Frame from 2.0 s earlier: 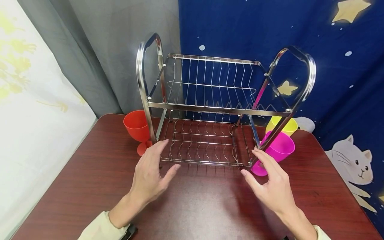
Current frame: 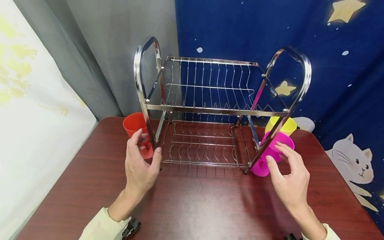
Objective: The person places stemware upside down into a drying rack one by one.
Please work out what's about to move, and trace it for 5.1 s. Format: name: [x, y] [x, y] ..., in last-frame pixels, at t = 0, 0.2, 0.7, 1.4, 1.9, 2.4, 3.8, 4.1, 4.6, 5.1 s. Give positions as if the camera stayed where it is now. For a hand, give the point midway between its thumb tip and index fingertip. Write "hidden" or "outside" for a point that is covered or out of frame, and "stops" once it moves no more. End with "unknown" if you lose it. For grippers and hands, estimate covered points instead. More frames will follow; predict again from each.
magenta plastic goblet: [272, 152] [272, 152] [272, 152] [272, 152] [272, 151] [271, 152] [278, 158] [280, 161] [277, 163] [270, 164]
left hand: [146, 139] [147, 137] [145, 134] [146, 130] stops
right hand: [270, 152] [273, 152] [278, 150] [284, 146] [279, 148] [275, 149] [289, 154] [291, 157] [288, 160] [280, 162]

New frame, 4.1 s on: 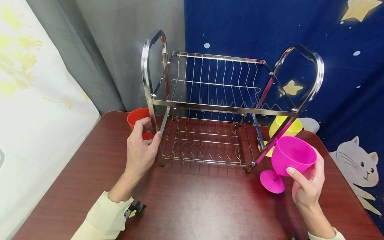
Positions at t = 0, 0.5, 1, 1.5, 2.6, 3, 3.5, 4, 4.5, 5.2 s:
magenta plastic goblet: [288, 162] [285, 164] [278, 165] [276, 165] [270, 164] [268, 164] [265, 164] [263, 164] [256, 163] [251, 160]
left hand: [152, 128] [152, 128] [152, 128] [152, 128] [152, 128] [150, 129] [148, 130] [153, 132] [160, 135] [171, 138]
right hand: [296, 158] [294, 161] [286, 162] [281, 162] [274, 163] [269, 163] [267, 163] [263, 162] [254, 161] [249, 159]

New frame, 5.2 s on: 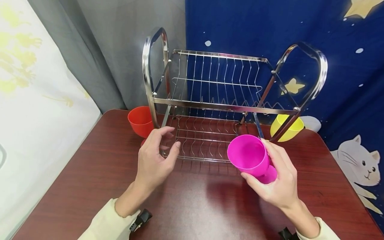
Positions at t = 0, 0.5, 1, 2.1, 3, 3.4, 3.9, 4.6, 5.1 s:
magenta plastic goblet: [253, 159] [244, 159] [237, 159] [232, 161] stops
left hand: [172, 136] [178, 136] [186, 139] [201, 148] [208, 153] [210, 155] [212, 158] [211, 160] [210, 157]
right hand: [251, 158] [241, 159] [232, 161] [220, 162] [216, 163] [214, 163] [212, 165] stops

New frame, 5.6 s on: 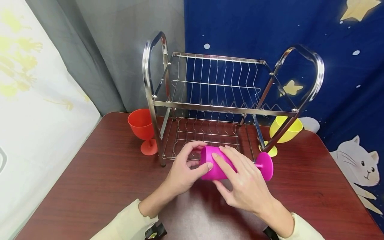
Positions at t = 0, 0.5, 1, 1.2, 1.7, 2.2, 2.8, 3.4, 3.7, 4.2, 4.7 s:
magenta plastic goblet: [229, 164] [230, 162] [229, 160] [228, 158] [227, 156] [225, 153] [224, 150] [223, 149] [224, 151] stops
left hand: [206, 154] [203, 152] [200, 150] [199, 149] [197, 148] [197, 148] [195, 148] [195, 149] stops
right hand: [210, 169] [210, 172] [211, 172] [212, 172] [213, 172] [215, 170] [219, 165] [227, 157] [228, 155] [225, 154] [224, 154]

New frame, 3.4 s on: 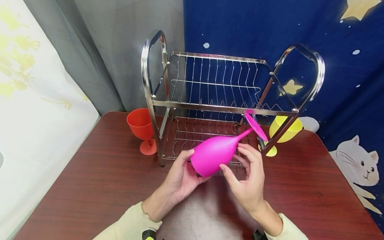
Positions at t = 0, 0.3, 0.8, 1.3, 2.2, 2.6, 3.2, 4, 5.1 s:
magenta plastic goblet: [223, 149] [223, 151] [224, 152] [225, 153] [227, 154] [229, 153] [231, 151] [235, 148] [237, 147]
left hand: [195, 149] [196, 149] [196, 149] [198, 149] [194, 150] [190, 149] [190, 150] [180, 146] [164, 138]
right hand: [227, 158] [228, 155] [225, 154] [224, 154] [225, 156] [227, 154] [226, 155] [230, 154] [233, 151]

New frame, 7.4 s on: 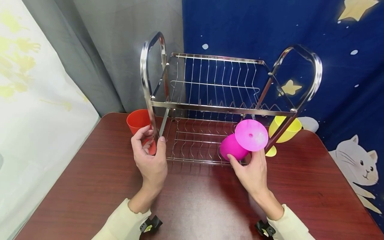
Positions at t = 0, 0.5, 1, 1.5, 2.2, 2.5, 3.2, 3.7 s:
magenta plastic goblet: [239, 144] [239, 144] [237, 143] [237, 141] [237, 140] [237, 138] stops
right hand: [235, 147] [235, 145] [234, 144] [233, 142] [233, 140] [233, 139] stops

